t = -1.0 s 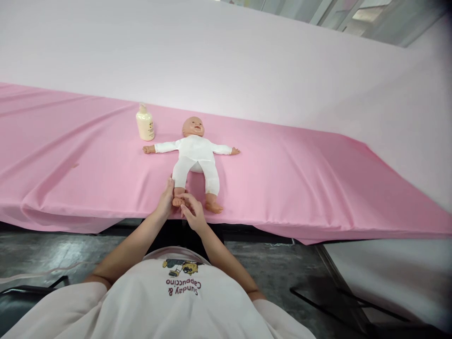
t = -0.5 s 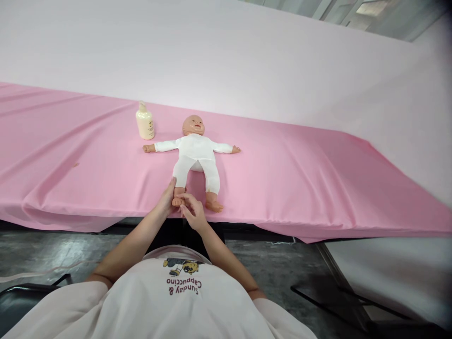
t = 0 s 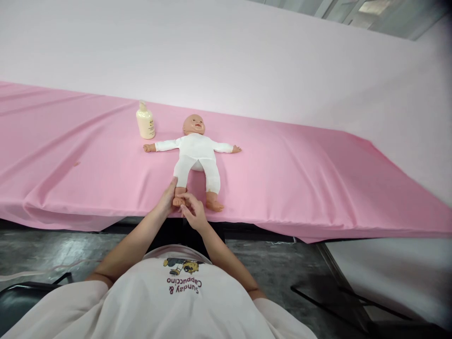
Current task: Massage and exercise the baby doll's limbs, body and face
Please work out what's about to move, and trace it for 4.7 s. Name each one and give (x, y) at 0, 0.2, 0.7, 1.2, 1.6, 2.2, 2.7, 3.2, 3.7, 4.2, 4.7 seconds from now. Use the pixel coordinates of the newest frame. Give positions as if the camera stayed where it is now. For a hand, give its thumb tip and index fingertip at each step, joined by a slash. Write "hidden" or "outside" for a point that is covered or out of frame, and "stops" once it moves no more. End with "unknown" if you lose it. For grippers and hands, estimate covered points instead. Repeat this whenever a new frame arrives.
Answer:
right hand: (180, 205)/(177, 197) (180, 205)/(177, 197) (180, 205)/(177, 198) (181, 203)/(177, 199) (183, 202)/(179, 200) (182, 205)/(179, 204) (208, 203)/(220, 190) (206, 199)/(205, 194) (195, 198)/(197, 189) (196, 199)/(196, 189) (206, 197)/(196, 189)

